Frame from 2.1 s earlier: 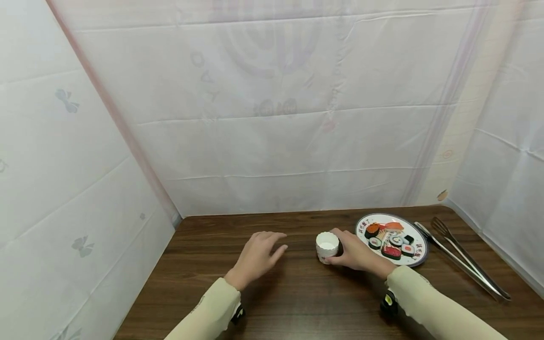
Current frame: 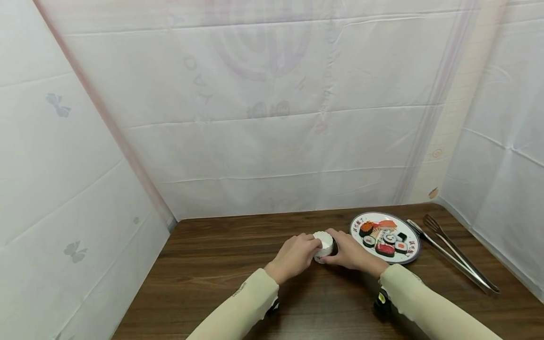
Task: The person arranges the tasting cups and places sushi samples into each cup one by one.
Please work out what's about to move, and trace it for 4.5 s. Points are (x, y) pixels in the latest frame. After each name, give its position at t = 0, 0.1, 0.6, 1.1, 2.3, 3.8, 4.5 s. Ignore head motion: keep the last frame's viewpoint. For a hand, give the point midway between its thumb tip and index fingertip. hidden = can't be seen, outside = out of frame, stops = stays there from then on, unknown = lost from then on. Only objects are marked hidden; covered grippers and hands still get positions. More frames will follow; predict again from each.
white scalloped paper cup: (323, 242) (323, 242) (323, 241) (323, 236) (288, 228) (225, 241) (220, 249)
left hand: (313, 252) (313, 251) (313, 251) (312, 242) (277, 236) (215, 250) (211, 257)

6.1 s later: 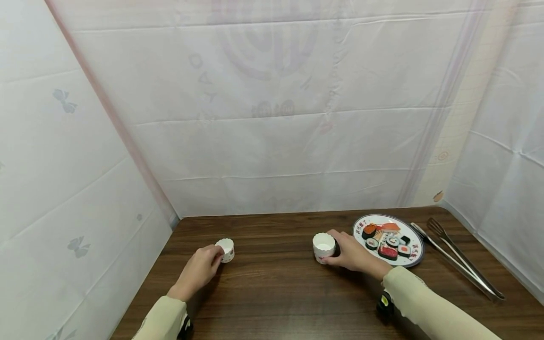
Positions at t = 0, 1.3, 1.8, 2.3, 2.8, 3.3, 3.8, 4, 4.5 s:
left hand: (215, 258) (257, 239) (286, 241) (305, 245) (315, 250) stops

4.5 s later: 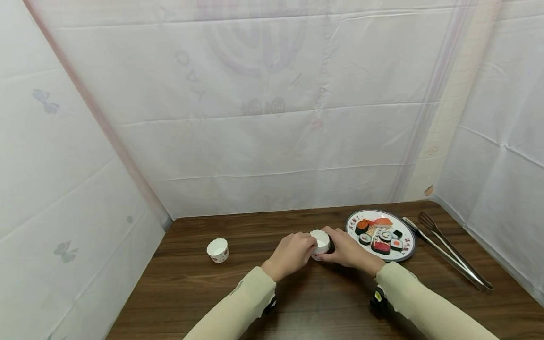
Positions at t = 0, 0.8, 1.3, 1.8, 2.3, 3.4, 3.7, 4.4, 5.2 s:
white scalloped paper cup: (320, 241) (314, 230) (299, 228) (283, 233) (268, 238) (262, 245) stops
left hand: (309, 249) (304, 238) (288, 237) (274, 241) (260, 246) (253, 254) (253, 255) (256, 249) (268, 243)

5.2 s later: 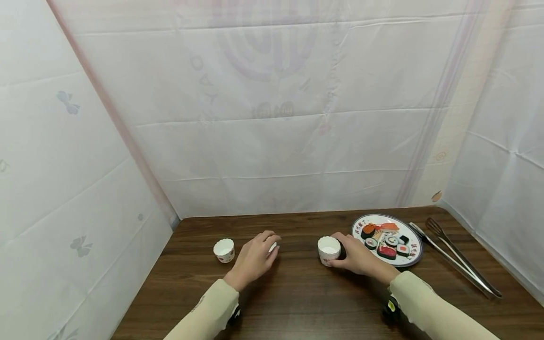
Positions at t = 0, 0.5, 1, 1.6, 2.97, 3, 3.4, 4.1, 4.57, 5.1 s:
stack of white paper cups: (329, 250) (333, 254) (337, 259) (342, 262) (345, 267) stops
white scalloped paper cup: hidden hidden hidden hidden (344, 260) (344, 260) (341, 253) (328, 233) (317, 233) (316, 237)
left hand: (273, 244) (294, 248) (318, 256) (331, 265) (333, 271) (333, 271) (332, 260) (320, 241) (309, 240) (308, 243)
right hand: (322, 252) (326, 257) (329, 260) (332, 265) (334, 266) (334, 266) (334, 264) (334, 266) stops

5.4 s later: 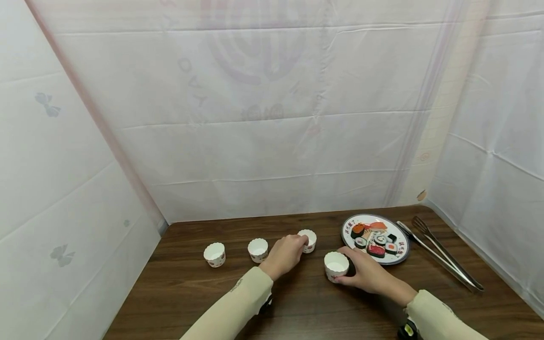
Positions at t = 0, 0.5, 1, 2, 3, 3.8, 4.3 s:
left hand: (298, 247) (298, 248) (298, 248) (303, 246) (318, 253) (327, 267) (330, 270)

